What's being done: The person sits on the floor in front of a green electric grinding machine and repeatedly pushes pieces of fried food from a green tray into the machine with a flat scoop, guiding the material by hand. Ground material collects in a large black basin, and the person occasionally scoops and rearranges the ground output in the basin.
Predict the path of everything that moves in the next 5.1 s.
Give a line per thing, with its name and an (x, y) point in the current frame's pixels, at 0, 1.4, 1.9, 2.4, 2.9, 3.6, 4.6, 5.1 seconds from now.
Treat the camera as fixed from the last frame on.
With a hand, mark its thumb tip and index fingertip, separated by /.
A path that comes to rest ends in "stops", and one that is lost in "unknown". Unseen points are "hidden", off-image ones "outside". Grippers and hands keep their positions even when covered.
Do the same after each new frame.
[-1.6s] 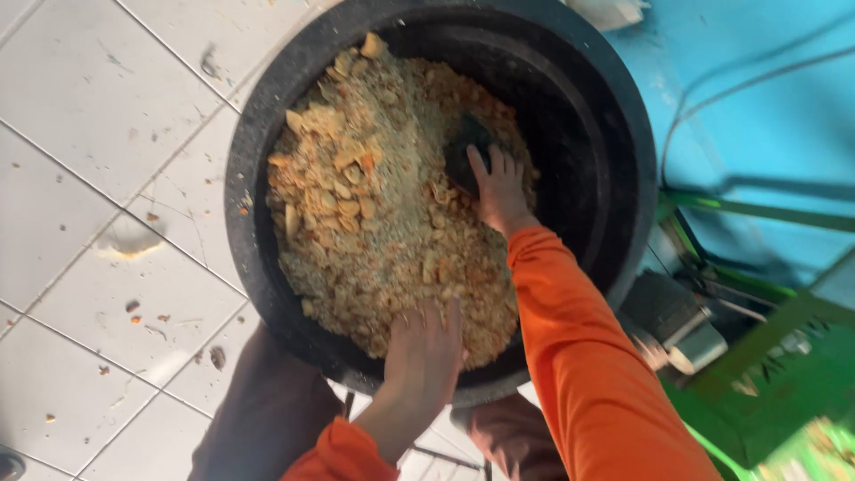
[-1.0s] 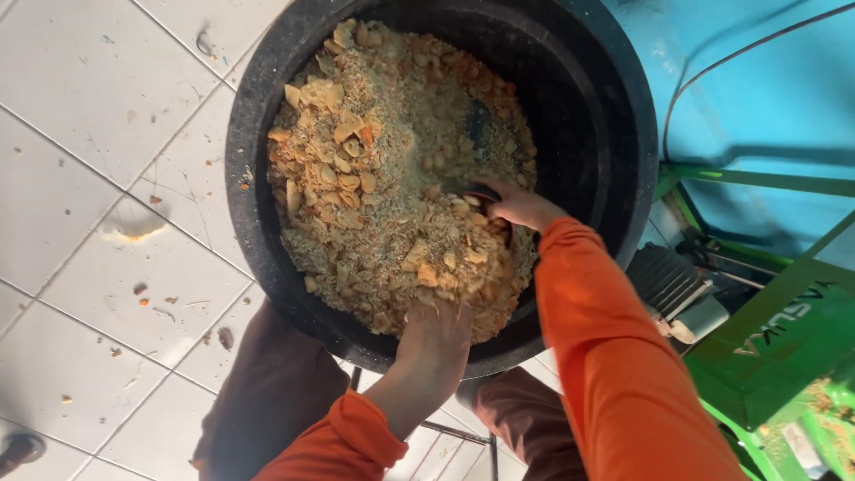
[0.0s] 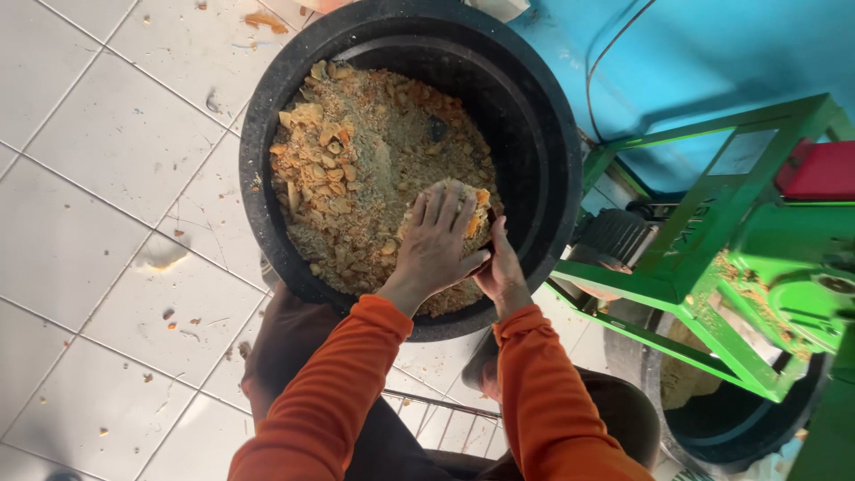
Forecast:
black bowl with red inside: (478, 240) (514, 340) outside outside outside outside outside outside
scoopful of fried food pieces: (454, 218) (481, 271) (565, 325) outside (849, 474) (765, 479) (796, 473) (796, 473)
left hand: (496, 251)/(474, 181) (652, 315)/(613, 216) (701, 473)/(638, 283) outside outside outside outside outside
right hand: (504, 217)/(475, 208) (586, 268)/(530, 242) (740, 386)/(649, 349) outside outside outside outside outside

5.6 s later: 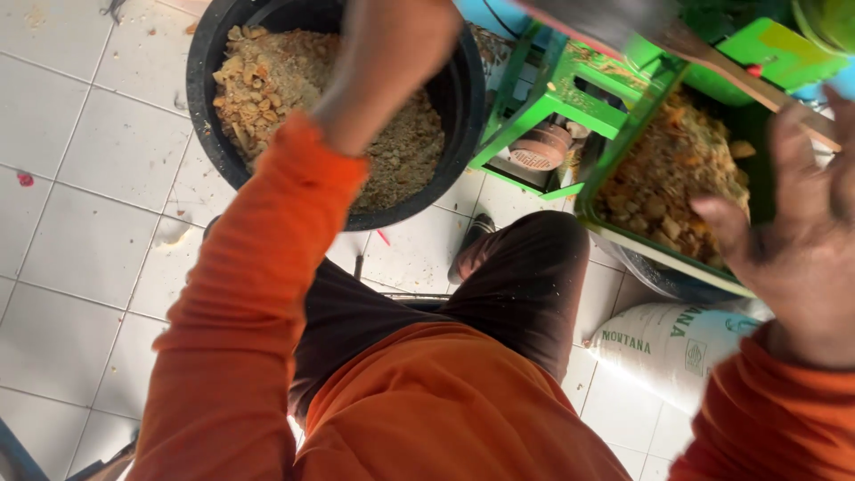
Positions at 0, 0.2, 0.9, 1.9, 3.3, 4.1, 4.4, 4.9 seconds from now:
black bowl with red inside: (588, 19) (372, 31) (315, 163) (339, 171) stops
scoopful of fried food pieces: (672, 180) (672, 180) (682, 167) (675, 163) (693, 145) (646, 177) (650, 181) (665, 184)
left hand: outside/(413, 1) (321, 41)/(330, 39) (317, 181)/(325, 181) (655, 155)/(657, 154) (653, 177)/(652, 174) (609, 154)/(629, 143) (602, 162)/(629, 144) (615, 159)/(644, 148)
right hand: (699, 203)/(802, 126) (699, 231)/(720, 158) (681, 210)/(690, 157) (693, 170)/(702, 155) (673, 194)/(680, 178) (697, 163)/(686, 130) (681, 133)/(672, 88) (691, 143)/(694, 120)

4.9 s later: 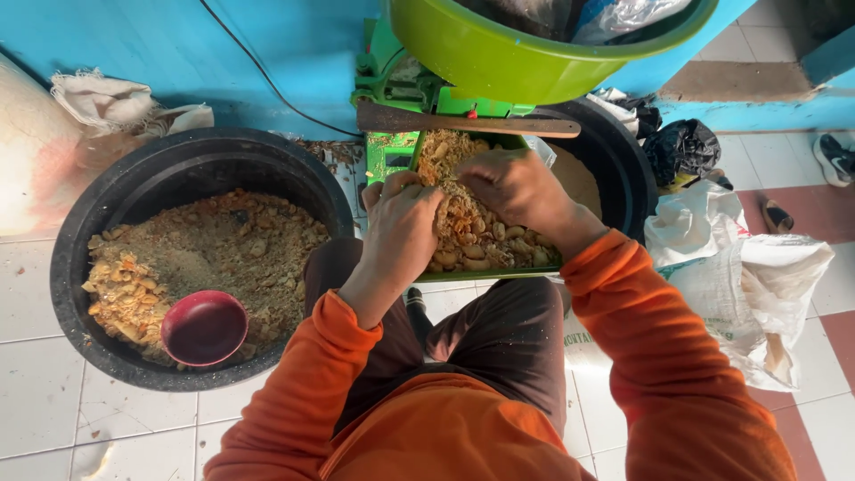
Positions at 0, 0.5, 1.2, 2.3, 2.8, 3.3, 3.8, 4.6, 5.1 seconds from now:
wooden spatula: (468, 124) (468, 124) (467, 123) (542, 164) (538, 171) (525, 177) (507, 189) (526, 186) (552, 191)
left hand: (424, 214)/(438, 198) (388, 111)/(427, 160) (392, 103)/(343, 86) (433, 147)/(426, 160) (427, 154)/(422, 171) (407, 191)/(421, 182) (420, 193)/(423, 184) (436, 202)/(435, 192) (441, 187)/(431, 180)
right hand: (465, 180)/(456, 164) (478, 184)/(454, 136) (531, 145)/(532, 113) (584, 160)/(633, 160) (565, 179)/(608, 180) (564, 185)/(605, 187) (526, 208)/(562, 207) (556, 209)/(593, 211) (581, 215)/(624, 219)

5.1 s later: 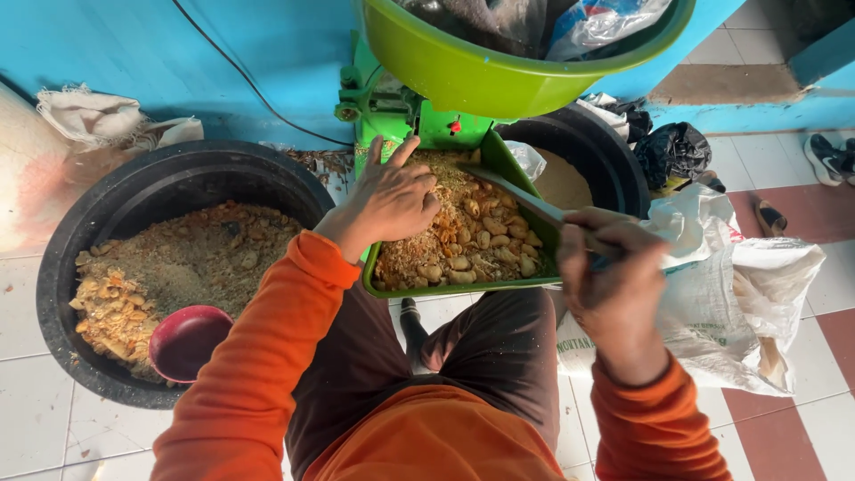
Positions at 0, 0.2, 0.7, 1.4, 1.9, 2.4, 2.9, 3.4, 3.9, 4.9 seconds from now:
wooden spatula: (534, 203) (539, 213) (513, 192) (515, 199) (483, 213) (514, 208) (540, 208) (525, 211) (499, 201) (490, 208)
left hand: (428, 198)/(419, 191) (430, 201)/(426, 187) (425, 203)/(420, 197) (425, 198)/(406, 210) (419, 198)/(401, 205) (427, 217)/(428, 202) (432, 222)/(438, 202) (421, 215)/(423, 213) (412, 169)/(409, 163) (385, 209)/(389, 216)
right hand: (563, 227)/(606, 232) (566, 234)/(609, 241) (536, 227)/(571, 226) (558, 224)/(596, 224) (509, 246)/(545, 250) (531, 235)/(565, 236) (562, 230)/(598, 232) (545, 240)/(580, 245) (515, 239)/(546, 239) (505, 244)/(531, 244)

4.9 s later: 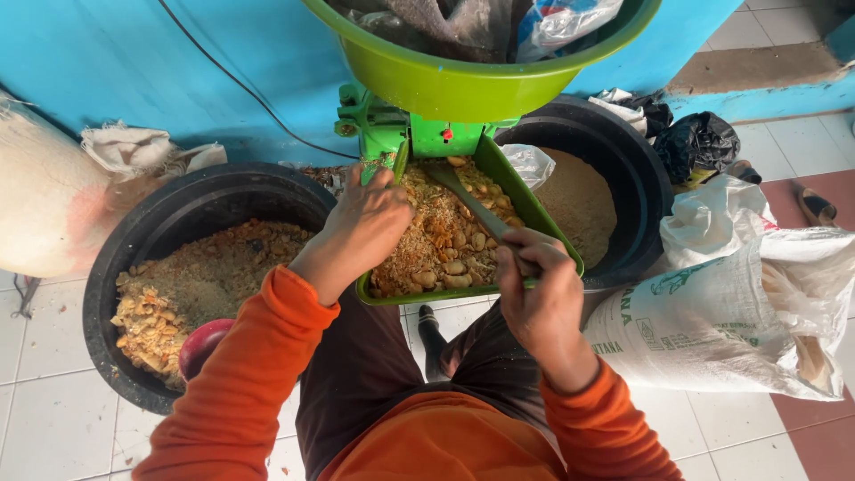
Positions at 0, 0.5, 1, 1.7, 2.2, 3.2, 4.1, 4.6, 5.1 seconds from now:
wooden spatula: (481, 212) (489, 209) (508, 212) (478, 217) (535, 215) (556, 217) (506, 213) (493, 230) (462, 217)
left hand: (386, 219)/(390, 225) (389, 207)/(411, 192) (404, 228)/(407, 218) (414, 234)/(411, 220) (416, 237)/(414, 219) (449, 205)/(442, 188) (446, 221)/(441, 213) (435, 223)/(432, 205) (435, 226)/(430, 213)
right hand: (499, 248)/(524, 246) (510, 253)/(536, 250) (542, 246)/(573, 245) (496, 254)/(518, 252) (565, 241)/(595, 238) (600, 240)/(632, 235) (532, 254)/(556, 252) (525, 261)/(550, 260) (477, 266)/(495, 264)

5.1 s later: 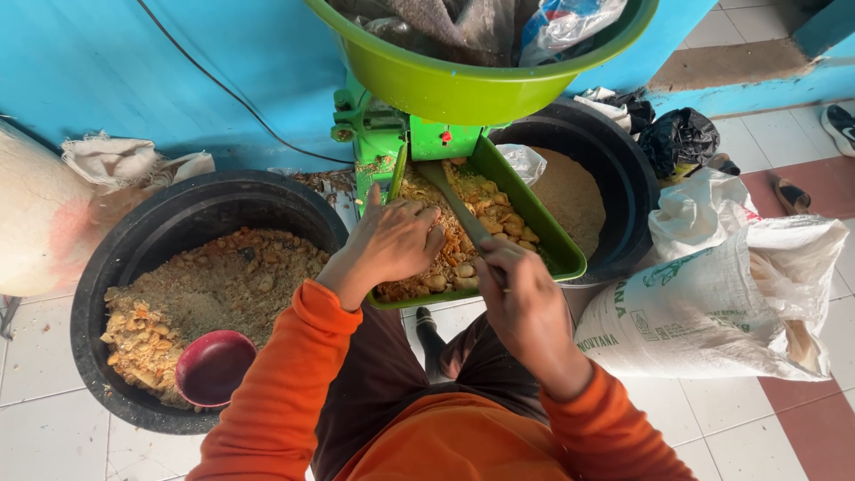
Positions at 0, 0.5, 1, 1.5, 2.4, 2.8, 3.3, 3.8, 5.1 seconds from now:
wooden spatula: (466, 218) (495, 213) (486, 204) (492, 216) (467, 225) (482, 217) (586, 213) (527, 214) (495, 214)
left hand: (436, 228)/(429, 215) (437, 229)/(432, 212) (437, 231)/(432, 214) (435, 230)/(433, 210) (433, 233)/(432, 216) (431, 233)/(432, 217) (451, 202)/(457, 187) (445, 218)/(448, 212) (438, 234)/(439, 214)
right hand: (483, 266)/(501, 263) (520, 247)/(535, 243) (503, 247)/(516, 244) (523, 244)/(543, 235) (487, 264)/(500, 261) (497, 256)/(511, 252) (630, 228)/(658, 216) (563, 244)/(582, 237) (536, 253)/(552, 245)

